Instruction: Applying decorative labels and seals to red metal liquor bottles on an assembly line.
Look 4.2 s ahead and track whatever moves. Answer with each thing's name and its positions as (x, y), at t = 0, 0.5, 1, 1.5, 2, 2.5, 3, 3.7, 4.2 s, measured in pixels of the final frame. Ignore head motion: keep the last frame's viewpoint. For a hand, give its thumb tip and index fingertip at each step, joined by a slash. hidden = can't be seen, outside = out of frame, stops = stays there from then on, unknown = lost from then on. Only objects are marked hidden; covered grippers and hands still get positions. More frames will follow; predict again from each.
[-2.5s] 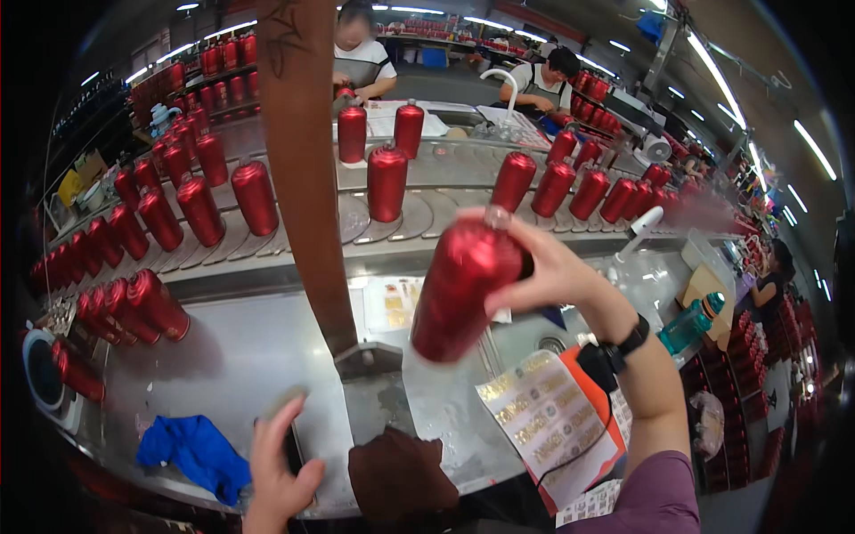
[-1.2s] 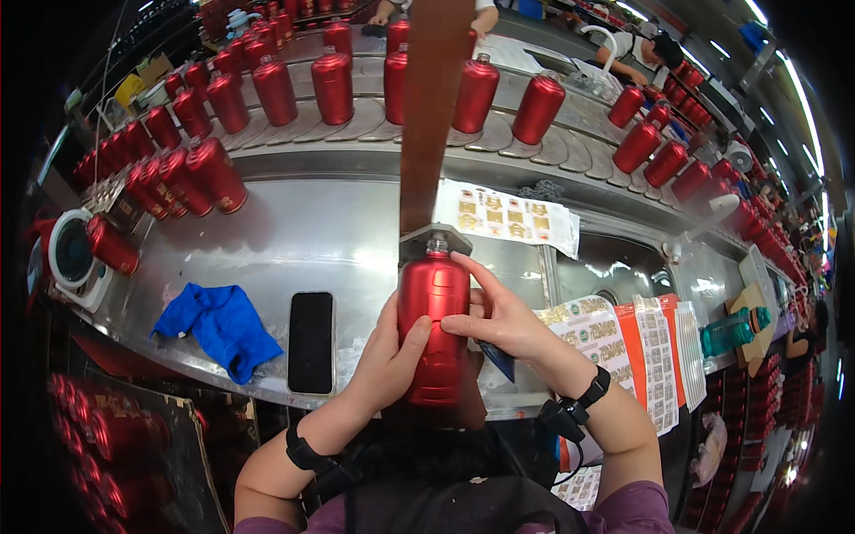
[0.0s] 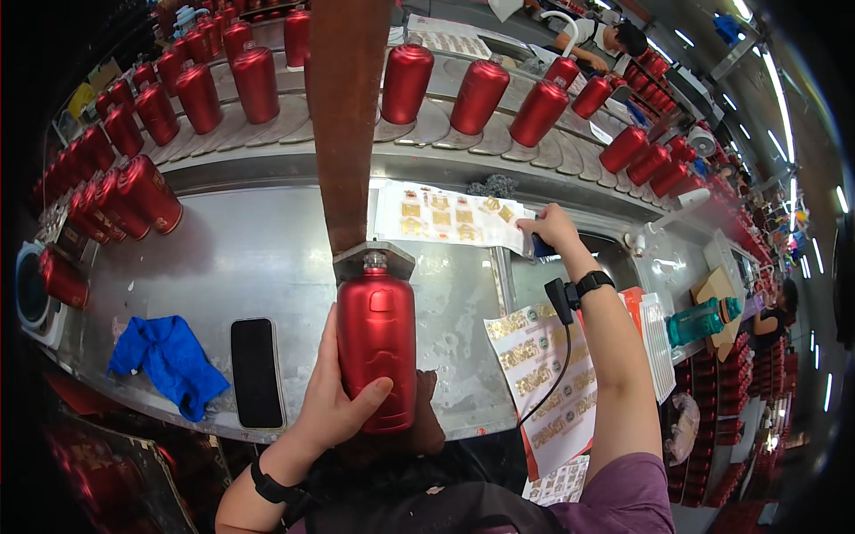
red liquor bottle: (377, 347) (383, 345) (377, 342) (359, 342) (360, 341) (353, 341) (342, 340) (335, 334) (331, 329)
dark blue plastic scraper: (541, 246) (545, 234) (583, 242) (443, 359) (424, 358) (411, 347) (400, 345) (382, 336) (416, 354)
gold Chinese character decal: (500, 216) (515, 213) (522, 201) (375, 335) (369, 335) (361, 333) (350, 332) (332, 323) (341, 321)
left hand: (390, 383)/(340, 304) (396, 380)/(336, 302) (393, 379)/(330, 296) (406, 389)/(318, 281) (395, 367)/(319, 279) (379, 368)/(315, 282) (362, 368)/(306, 283) unknown
right hand: (513, 226)/(539, 225) (538, 207)/(540, 207) (553, 186)/(552, 177) (383, 318)/(388, 312) (375, 318)/(383, 302) (363, 305)/(369, 293) (354, 304)/(358, 292) (336, 294)/(337, 278) (369, 293)/(378, 255)

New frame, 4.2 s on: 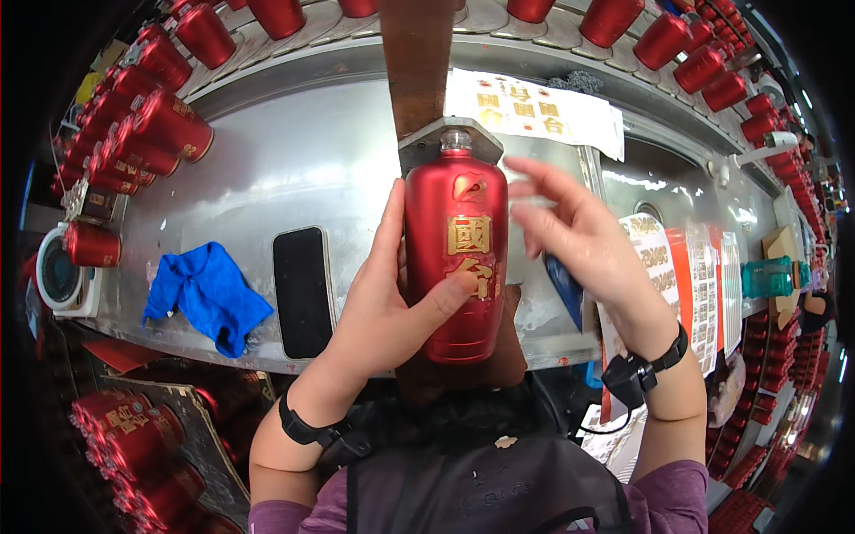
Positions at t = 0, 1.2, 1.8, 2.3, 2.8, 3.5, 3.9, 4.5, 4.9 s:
red liquor bottle: (457, 254) (470, 248) (478, 250) (480, 250) (482, 249) (485, 248) stops
dark blue plastic scraper: (564, 287) (552, 329) (575, 282) (558, 259) (554, 283) (552, 271) (576, 199) (565, 205) (575, 215)
gold Chinese character decal: (469, 243) (472, 241) (483, 249) (488, 244) stops
left hand: (461, 269)/(404, 188) (484, 262)/(431, 177) (460, 223)/(423, 143) (475, 212)/(456, 151) (493, 193)/(476, 157) (458, 175)/(479, 150) (478, 202)/(469, 154) (483, 205)/(473, 151) (483, 208)/(471, 150)
right hand: (512, 209)/(511, 160) (497, 278)/(508, 192) (520, 233)/(529, 141) (509, 194)/(510, 140) (493, 226)/(504, 159) (490, 197)/(489, 163) (583, 133)/(540, 150) (557, 204)/(545, 163) (564, 218)/(556, 174)

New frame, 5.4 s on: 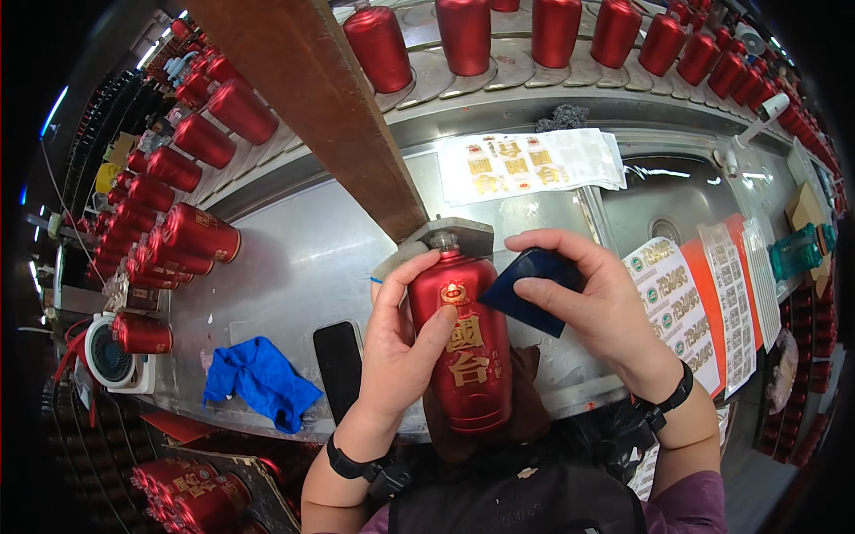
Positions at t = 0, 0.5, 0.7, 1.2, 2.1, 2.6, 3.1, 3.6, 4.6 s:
dark blue plastic scraper: (532, 290) (524, 296) (528, 282) (518, 282) (506, 262) (537, 286) (539, 327) (526, 348) (542, 371)
left hand: (454, 309)/(434, 254) (461, 314)/(436, 253) (460, 314)/(435, 255) (471, 300)/(448, 247) (467, 305)/(453, 263) (446, 276)/(450, 256) (465, 288)/(458, 261) (458, 338)/(406, 264) (446, 330)/(409, 271)
right hand: (521, 294)/(509, 252) (517, 301)/(505, 256) (519, 285)/(506, 241) (505, 279)/(488, 238) (500, 265)/(481, 218) (531, 269)/(516, 236) (530, 281)/(510, 284) (475, 334)/(496, 248) (490, 330)/(497, 259)

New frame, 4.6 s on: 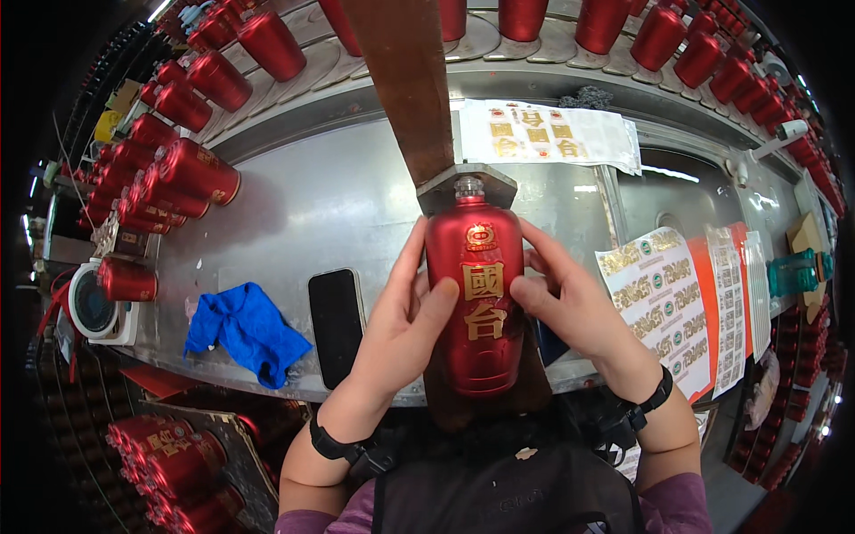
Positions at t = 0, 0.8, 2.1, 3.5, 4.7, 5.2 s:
dark blue plastic scraper: (549, 340) (542, 356) (544, 335) (509, 337) (468, 370) (471, 370)
left hand: (457, 285)/(420, 223) (473, 316)/(428, 232) (468, 273)/(432, 217) (503, 403)/(418, 249) (502, 397)/(426, 258) (496, 399)/(418, 258)
right hand: (502, 290)/(512, 223) (494, 318)/(511, 223) (498, 278)/(509, 219) (543, 335)/(507, 329) (520, 371)/(484, 362) (548, 337)/(527, 328)

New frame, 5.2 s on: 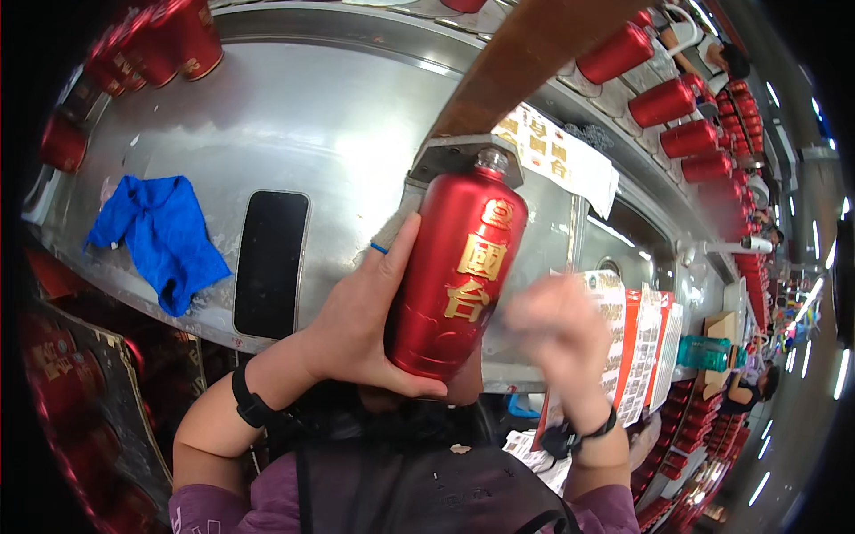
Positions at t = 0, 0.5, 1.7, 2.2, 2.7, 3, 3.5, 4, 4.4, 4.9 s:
red liquor bottle: (457, 274) (463, 266) (457, 277) (430, 263) (450, 263) stops
dark blue plastic scraper: (441, 351) (443, 352) (460, 323) (458, 415) (600, 417) (594, 414) (601, 411) (651, 325) (642, 256) (653, 421)
gold Chinese character decal: (480, 263) (483, 262) (478, 269) (442, 250) (472, 253) stops
gold band decal with green seal: hidden hidden hidden (581, 397) (581, 397) (580, 392) (585, 392) (612, 329) (630, 230) (667, 391)
left hand: (439, 385)/(415, 213) (438, 381)/(412, 209) (427, 392)/(406, 221) (402, 381)/(370, 211) (419, 383)/(372, 202) (407, 386)/(355, 216) (393, 364)/(368, 246) (335, 322)/(324, 247) (303, 313)/(302, 259) (595, 389)/(638, 315)
right hand: (518, 337)/(506, 322) (490, 359)/(468, 338) (493, 338)/(475, 321) (468, 409)/(469, 384) (613, 391)/(602, 396) (597, 382)/(613, 380) (604, 386)/(605, 389) (653, 289)/(653, 286) (640, 229)/(641, 228) (655, 375)/(663, 364)

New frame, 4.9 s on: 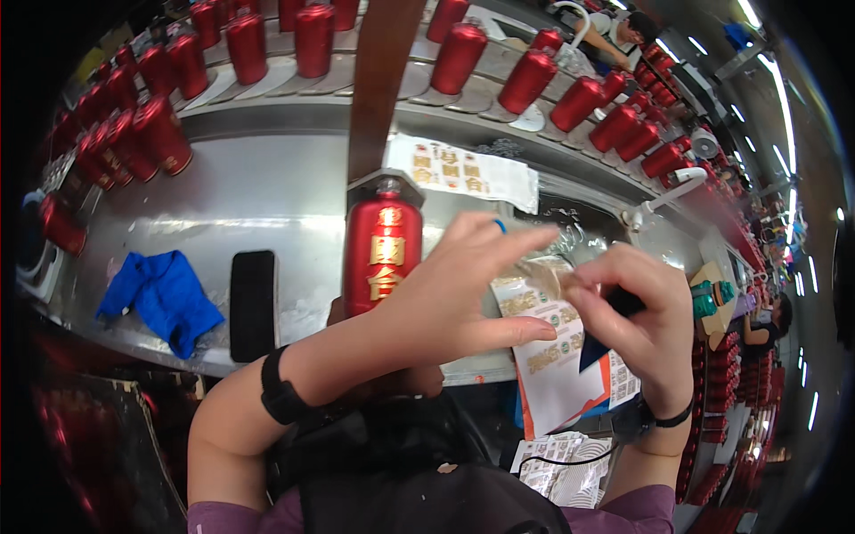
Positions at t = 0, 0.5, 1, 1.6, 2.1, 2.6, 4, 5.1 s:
dark blue plastic scraper: (597, 340) (490, 397) (475, 378) (473, 373) (471, 372) (473, 357) (444, 337) (440, 346)
gold band decal with green seal: (545, 276) (389, 346) (390, 328) (394, 327) (394, 327) (392, 329) (379, 328) (379, 324)
left hand: (531, 333)/(543, 257) (354, 351)/(348, 342) (346, 317)/(346, 311) (344, 311)/(345, 304) (344, 308)/(348, 303) (324, 297)/(319, 270) (362, 341)/(335, 271) (374, 357)/(341, 273)
right hand: (578, 298)/(579, 285) (476, 363)/(480, 357) (459, 327)/(462, 329) (457, 325)/(460, 326) (455, 331)/(456, 327) (463, 317)/(466, 294) (404, 349)/(418, 276) (399, 347)/(418, 278)

